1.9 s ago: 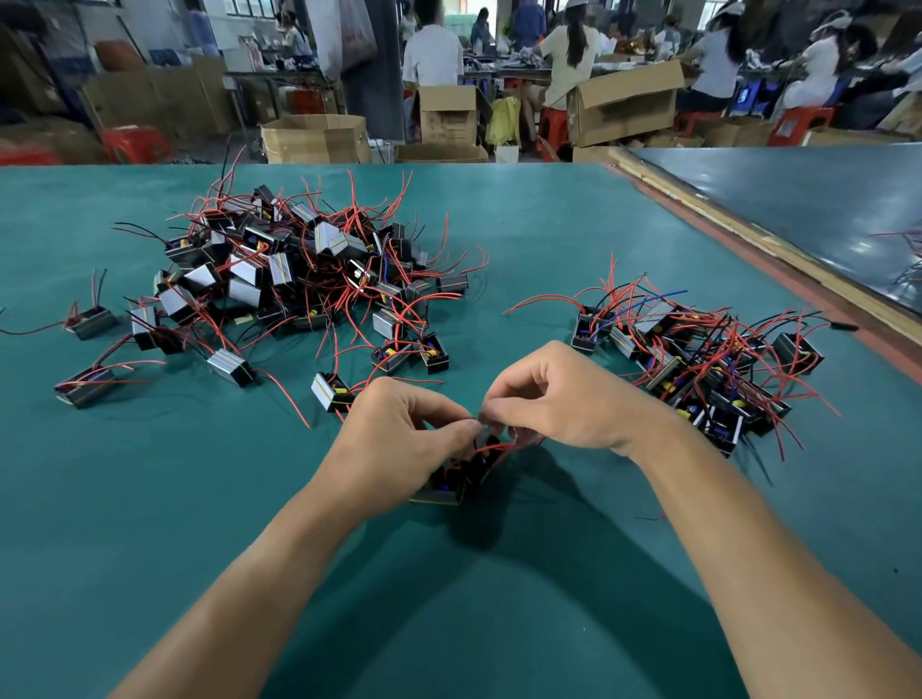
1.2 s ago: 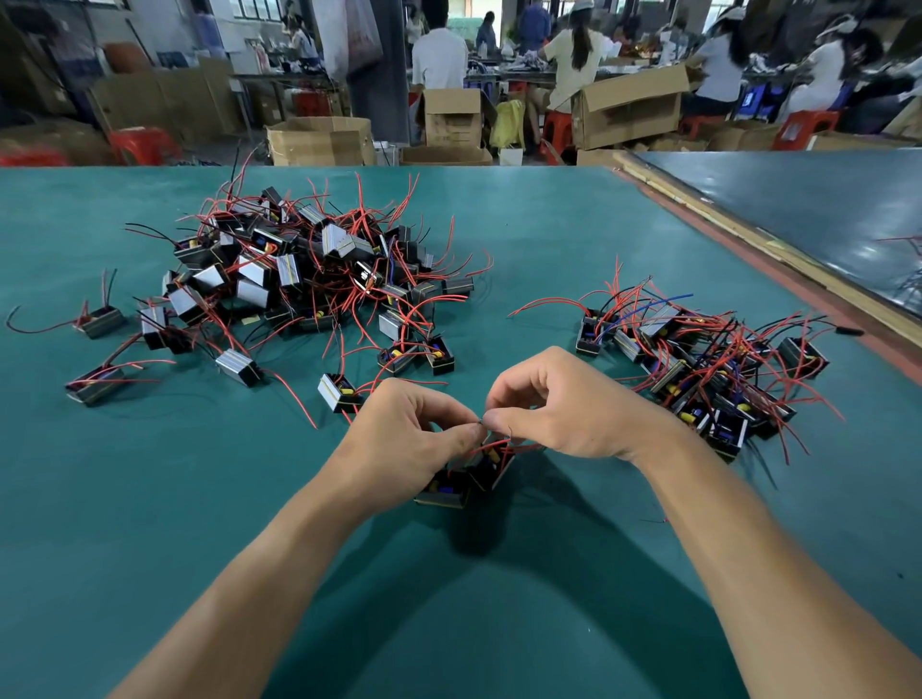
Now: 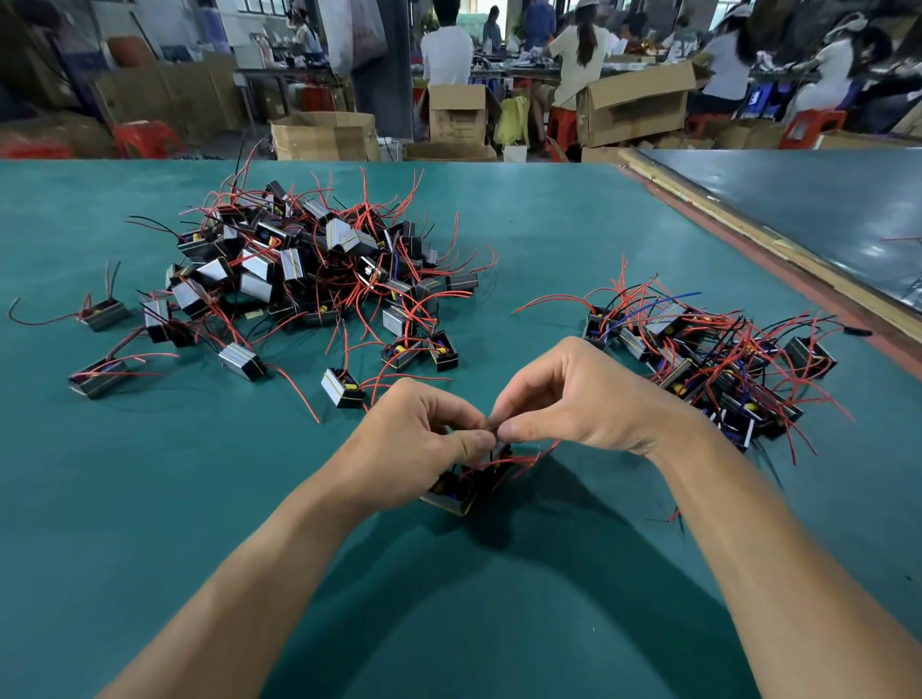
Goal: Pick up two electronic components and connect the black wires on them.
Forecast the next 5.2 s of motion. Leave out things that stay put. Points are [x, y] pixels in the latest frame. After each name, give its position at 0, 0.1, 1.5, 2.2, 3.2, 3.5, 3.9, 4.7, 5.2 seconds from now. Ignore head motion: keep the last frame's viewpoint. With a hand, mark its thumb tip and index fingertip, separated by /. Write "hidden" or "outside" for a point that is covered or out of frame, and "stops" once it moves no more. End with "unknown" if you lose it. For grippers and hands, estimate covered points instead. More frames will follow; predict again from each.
black electronic module with red and black wires: [452, 493] [452, 493] [452, 486] [460, 502] [567, 356] hidden hidden hidden hidden
black electronic module with red and black wires: [494, 467] [498, 470] [494, 459] [492, 472] [600, 327] hidden hidden hidden hidden
black and silver module with long red wires: [343, 388] [343, 388] [343, 388] [343, 388] [363, 392] [368, 394] [388, 382] [486, 480] [483, 480]
left hand: [487, 439]/[494, 450] [487, 439]/[495, 454] [487, 428]/[490, 444] [498, 455]/[506, 463] [381, 380]/[353, 340] [376, 406]/[381, 389] [430, 388]/[393, 346] [448, 431]/[468, 387] [433, 401]/[438, 376]
right hand: [497, 435]/[487, 426] [497, 437]/[491, 428] [493, 421]/[491, 423] [507, 451]/[516, 464] [626, 299]/[616, 308] [519, 344]/[506, 335] [536, 379]/[528, 356] [501, 400]/[481, 401] [480, 384]/[473, 409]

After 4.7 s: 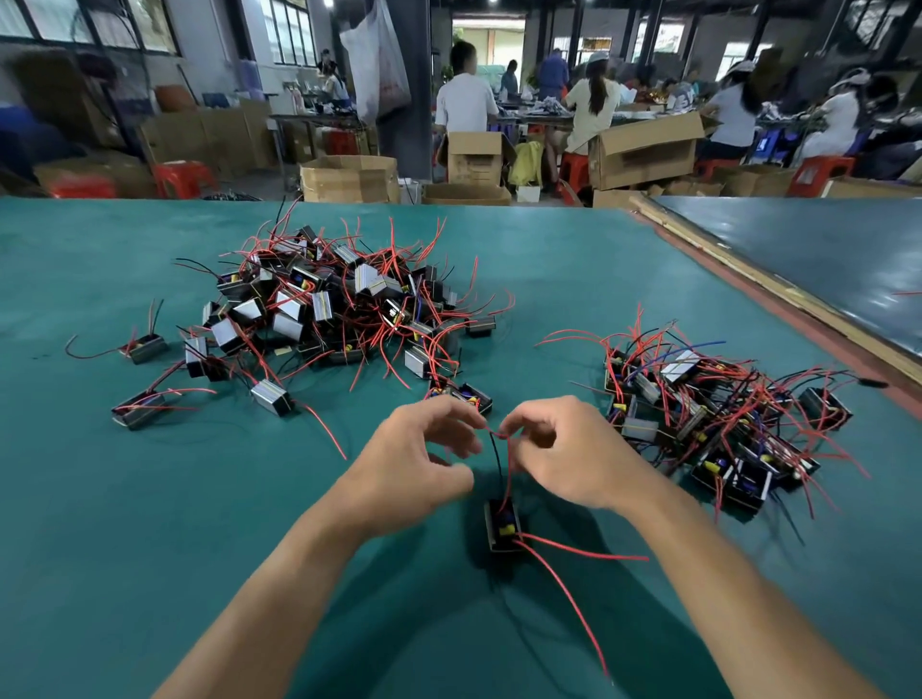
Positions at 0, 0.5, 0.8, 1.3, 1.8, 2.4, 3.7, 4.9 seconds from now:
black and silver module with long red wires: [503, 526] [500, 527] [507, 547] [525, 492] [532, 525] [540, 531] [532, 534] [531, 543]
black module with yellow part and red and black wires: [473, 399] [473, 399] [474, 402] [479, 438] [484, 450] [465, 468] [455, 528] [460, 520]
left hand: [466, 475]/[486, 433] [451, 444]/[457, 419] [455, 457]/[489, 405] [450, 427]/[408, 474] [458, 453]/[469, 450] [479, 464]/[478, 453] [497, 497]/[490, 500] [480, 462]/[471, 445]
right hand: [516, 445]/[498, 446] [497, 430]/[490, 453] [495, 475]/[503, 490] [532, 432]/[533, 453] [515, 455]/[520, 455] [515, 463]/[512, 455] [510, 469]/[515, 461] [502, 480]/[505, 475]

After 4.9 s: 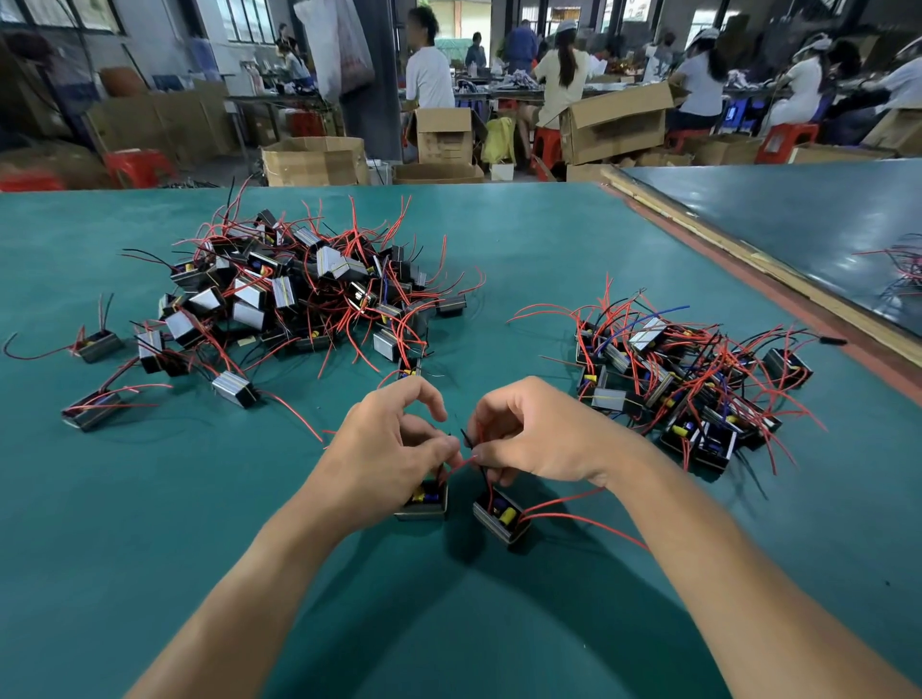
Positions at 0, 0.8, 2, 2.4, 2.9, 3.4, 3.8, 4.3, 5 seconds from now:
black and silver module with long red wires: [501, 516] [501, 518] [510, 545] [508, 536] [504, 533] [509, 546] stops
black module with yellow part and red and black wires: [424, 497] [427, 495] [425, 508] [428, 500] [425, 499] [429, 507] [431, 507] [429, 516] [429, 516]
left hand: [450, 440]/[440, 423] [458, 449]/[465, 446] [465, 461]/[438, 422] [469, 452]/[470, 450] [460, 446]/[469, 454] [474, 457]/[479, 461] [468, 452]/[478, 459] [470, 453]/[476, 465] [466, 452]/[468, 465]
right hand: [474, 456]/[476, 451] [484, 420]/[471, 408] [466, 440]/[483, 458] [463, 431]/[484, 451] [475, 437]/[476, 441] [469, 440]/[478, 450] [470, 430]/[482, 446] [472, 443]/[462, 441] [469, 435]/[473, 448]

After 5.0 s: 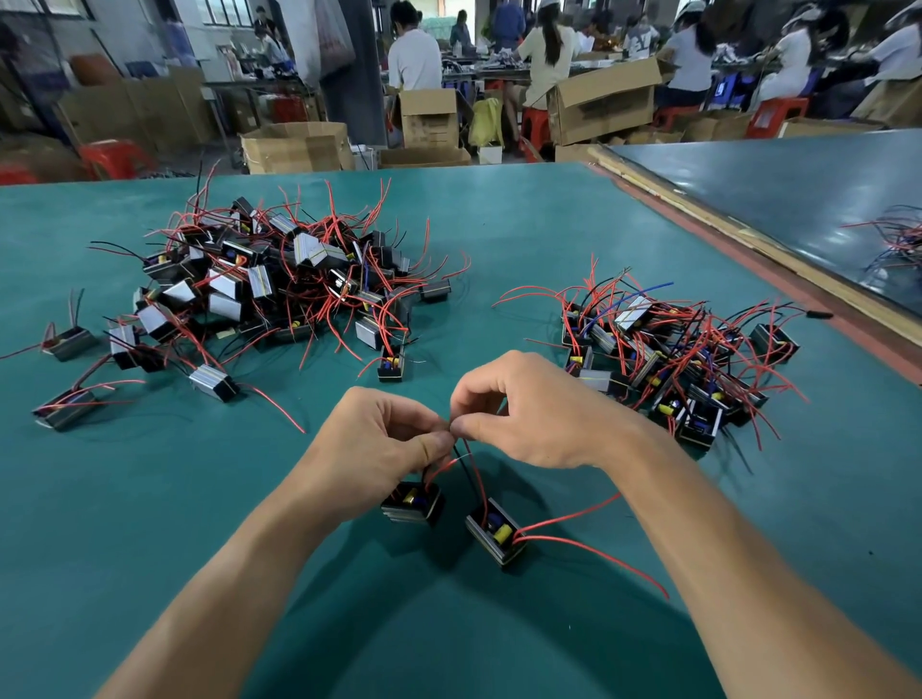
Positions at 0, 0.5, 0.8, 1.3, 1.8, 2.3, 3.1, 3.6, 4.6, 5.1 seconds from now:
black and silver module with long red wires: [496, 532] [499, 537] [492, 525] [487, 519] [488, 515] [489, 516] [484, 515] [484, 518] [487, 526] [491, 543]
black module with yellow part and red and black wires: [412, 503] [433, 502] [420, 493] [413, 497] [414, 491] [418, 488] [416, 488] [418, 489] [419, 494] [428, 500]
left hand: [449, 438]/[451, 451] [462, 447]/[470, 452] [453, 435]/[453, 443] [444, 434]/[434, 430] [448, 440]/[437, 444] [430, 435]/[436, 435] [425, 424]/[444, 404] [431, 427]/[439, 408] [449, 424]/[442, 426] [456, 433]/[446, 433]
right hand: [452, 421]/[456, 433] [470, 440]/[486, 455] [466, 402]/[465, 428] [464, 436]/[453, 438] [465, 427]/[462, 434] [458, 429]/[458, 437] [462, 427]/[459, 435] [457, 430]/[453, 438] [453, 421]/[453, 431] [463, 417]/[476, 438]

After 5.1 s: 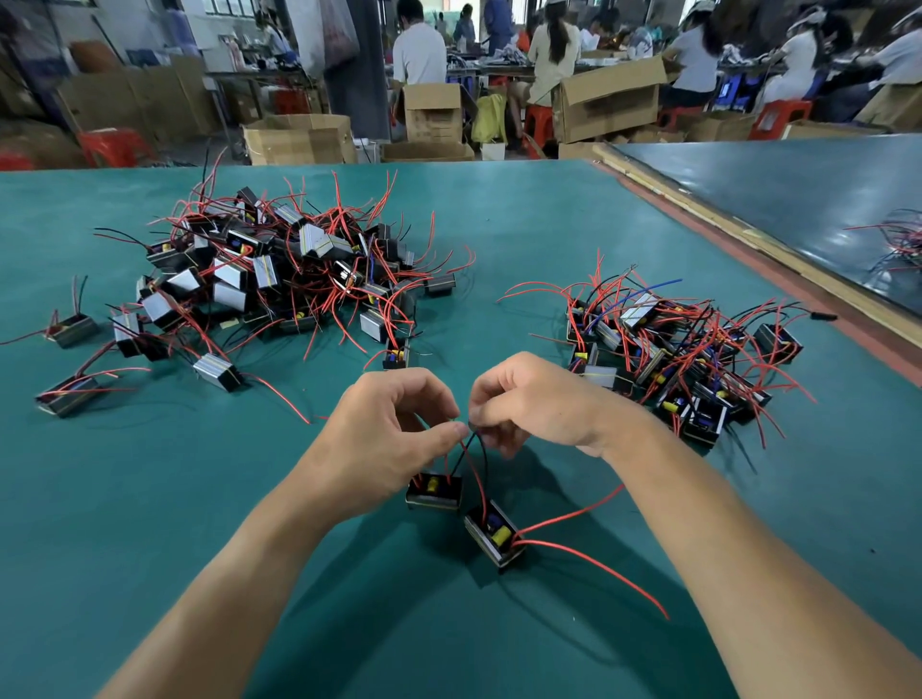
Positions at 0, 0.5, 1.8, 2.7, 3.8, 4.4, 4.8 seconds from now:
black module with yellow part and red and black wires: [434, 491] [453, 489] [452, 488] [453, 488] [437, 497] stops
left hand: [462, 425]/[453, 425] [464, 426]/[450, 426] [456, 432]/[454, 429] [475, 435]/[465, 434] [464, 440]/[463, 453] [475, 450]/[466, 462] [465, 438]/[466, 442]
right hand: [469, 410]/[482, 431] [485, 424]/[482, 428] [470, 427]/[467, 440] [461, 413]/[472, 424] [468, 431]/[462, 431] [461, 429]/[462, 431] [462, 419]/[483, 435]

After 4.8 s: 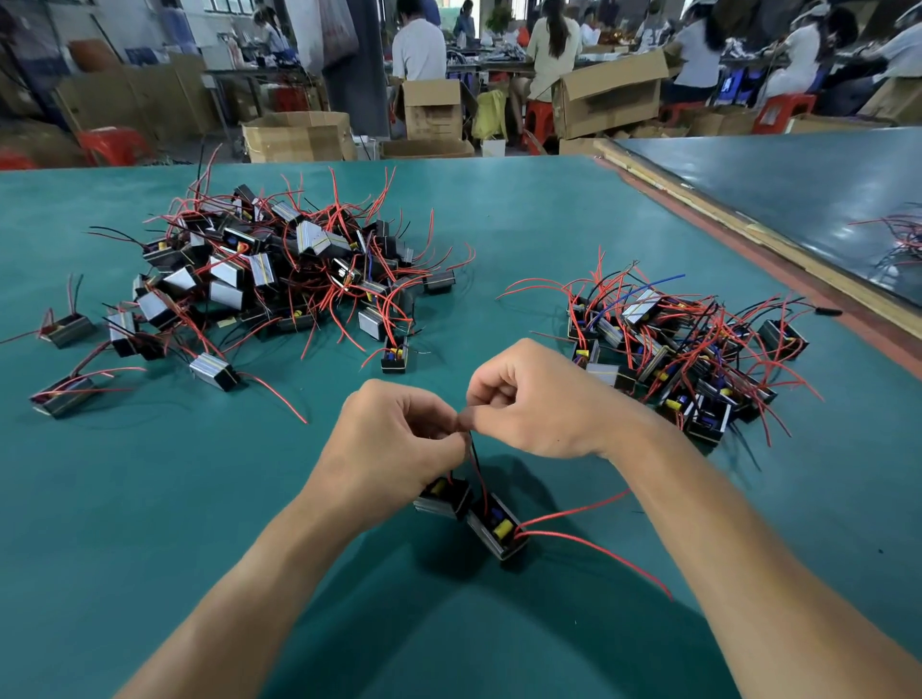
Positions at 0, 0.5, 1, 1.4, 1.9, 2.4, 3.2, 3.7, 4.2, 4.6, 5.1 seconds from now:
black and silver module with long red wires: [497, 526] [500, 523] [505, 532] [504, 536] [500, 525] [501, 525] [500, 522] [498, 532] [485, 513] [477, 479] [616, 296]
black module with yellow part and red and black wires: [442, 497] [442, 493] [440, 499] [442, 500] [441, 493] [452, 497] [447, 492] [455, 497] [434, 474] [440, 442] hidden
left hand: [465, 438]/[467, 441] [467, 428]/[466, 445] [469, 438]/[471, 454] [477, 436]/[480, 448] [467, 430]/[467, 443] [468, 431]/[473, 444] [466, 430]/[471, 439] [471, 437]/[480, 441] [458, 400]/[453, 425] [443, 379]/[436, 389] [399, 376]/[377, 356]
right hand: [463, 418]/[484, 434] [466, 407]/[482, 429] [468, 428]/[464, 429] [471, 418]/[487, 435] [470, 416]/[469, 420] [476, 419]/[486, 437] [479, 421]/[486, 432] [481, 430]/[498, 437] [426, 492]/[461, 456] [437, 453]/[448, 440] [607, 287]/[647, 285]

